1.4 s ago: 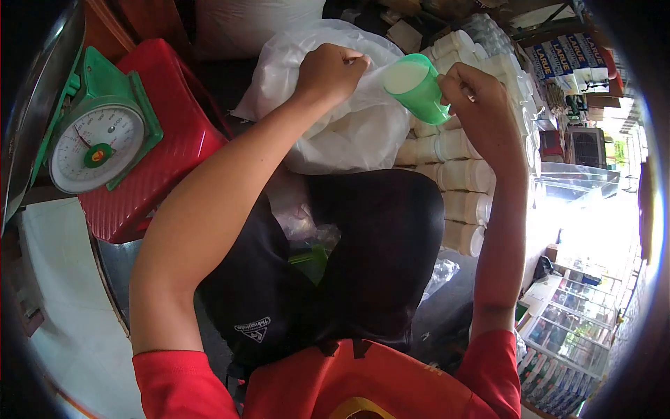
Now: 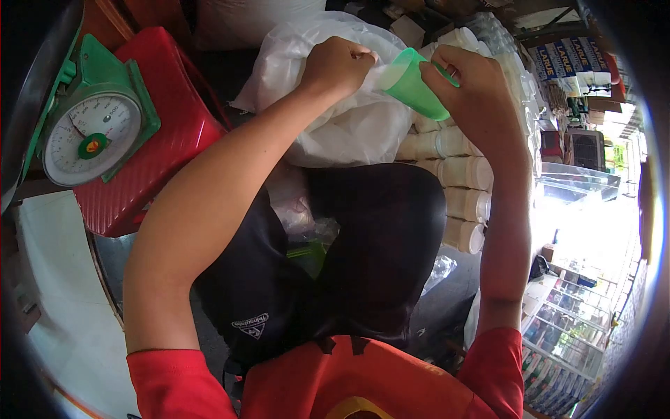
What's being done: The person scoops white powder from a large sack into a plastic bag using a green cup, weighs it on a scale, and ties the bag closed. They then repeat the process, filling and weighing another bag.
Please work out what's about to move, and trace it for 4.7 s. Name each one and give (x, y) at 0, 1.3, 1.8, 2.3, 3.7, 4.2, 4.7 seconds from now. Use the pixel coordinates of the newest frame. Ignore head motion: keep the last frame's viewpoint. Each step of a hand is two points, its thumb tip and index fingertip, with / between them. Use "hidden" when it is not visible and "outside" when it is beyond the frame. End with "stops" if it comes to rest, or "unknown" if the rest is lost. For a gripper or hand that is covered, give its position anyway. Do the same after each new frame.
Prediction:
green plastic cup: (416, 85) (401, 86) (386, 80) (383, 66) (306, 122) (352, 97) (442, 74)
small clear plastic bag of white powder: (345, 101) (343, 101) (342, 101) (337, 102) (339, 57) (329, 64) (330, 80)
left hand: (375, 57)/(371, 60) (379, 59)/(369, 58) (373, 60)/(372, 59) (370, 57)/(366, 56) (345, 19)/(347, 21) (340, 24)/(343, 27) (351, 36)/(348, 40)
right hand: (427, 69)/(437, 67) (410, 67)/(421, 65) (393, 71)/(408, 67) (394, 72)/(398, 59) (308, 114)/(307, 112) (372, 108)/(363, 113) (474, 86)/(467, 95)

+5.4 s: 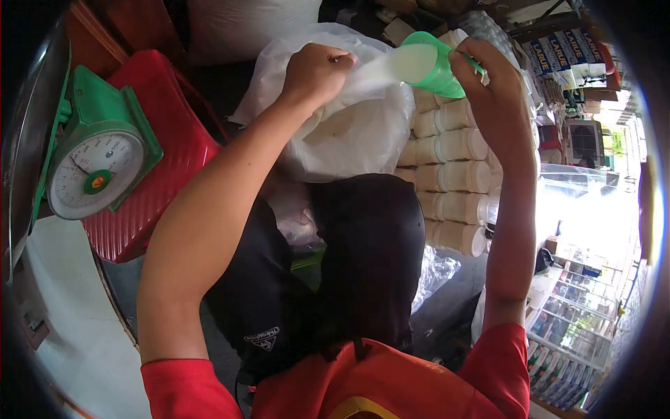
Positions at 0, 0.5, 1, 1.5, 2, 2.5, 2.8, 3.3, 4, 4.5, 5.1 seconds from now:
green plastic cup: (432, 65) (435, 61) (416, 64) (410, 67) (403, 96) (316, 118) stops
small clear plastic bag of white powder: (335, 103) (337, 104) (336, 103) (334, 104) (330, 100) (327, 97) (333, 100) (337, 107) (362, 105) (348, 100) (348, 92)
left hand: (353, 57)/(347, 70) (354, 58)/(338, 74) (353, 59)/(334, 77) (352, 59)/(330, 77) (344, 55)/(344, 54) (343, 56)/(341, 54) (349, 60)/(345, 57) (347, 80)/(352, 60) (349, 68)/(308, 64) (347, 62)/(339, 78) (357, 53)/(342, 69)
right hand: (456, 60)/(459, 47) (457, 54)/(464, 44) (436, 59)/(442, 50) (427, 63)/(433, 54) (430, 91)/(426, 93) (383, 96)/(382, 96) (363, 83)/(373, 83) (395, 82)/(398, 86) (401, 76)/(402, 79) (397, 73)/(399, 77) (424, 125)/(427, 120)

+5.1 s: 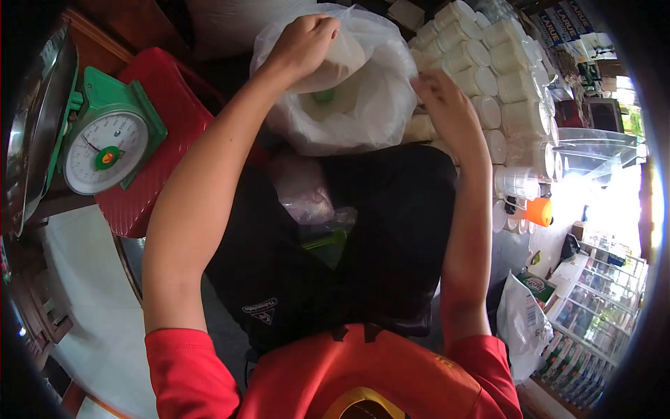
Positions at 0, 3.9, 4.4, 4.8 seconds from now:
small clear plastic bag of white powder: (335, 59) hidden (13, 187) hidden

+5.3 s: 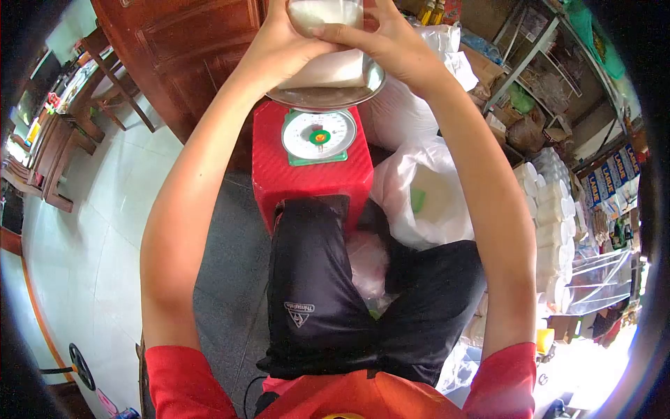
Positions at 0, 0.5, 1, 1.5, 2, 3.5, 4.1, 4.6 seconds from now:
green plastic cup: (418, 200) (418, 200) (418, 200) (418, 200) (418, 200) (427, 204) (415, 199) (449, 176)
small clear plastic bag of white powder: (327, 40) (327, 40) (326, 41) (328, 45) (324, 36) (304, 33) (316, 37) (328, 39)
left hand: (339, 41)/outside (345, 51)/outside (343, 52)/outside (342, 51)/outside (345, 40)/(307, 3) (305, 27)/(279, 9) (322, 30)/(293, 9) (358, 44)/(328, 6)
right hand: (323, 29)/outside (320, 36)/outside (317, 38)/outside (342, 40)/outside (465, 126)/(458, 133) (414, 206)/(415, 206) (417, 208)/(418, 208) (458, 181)/(452, 182)

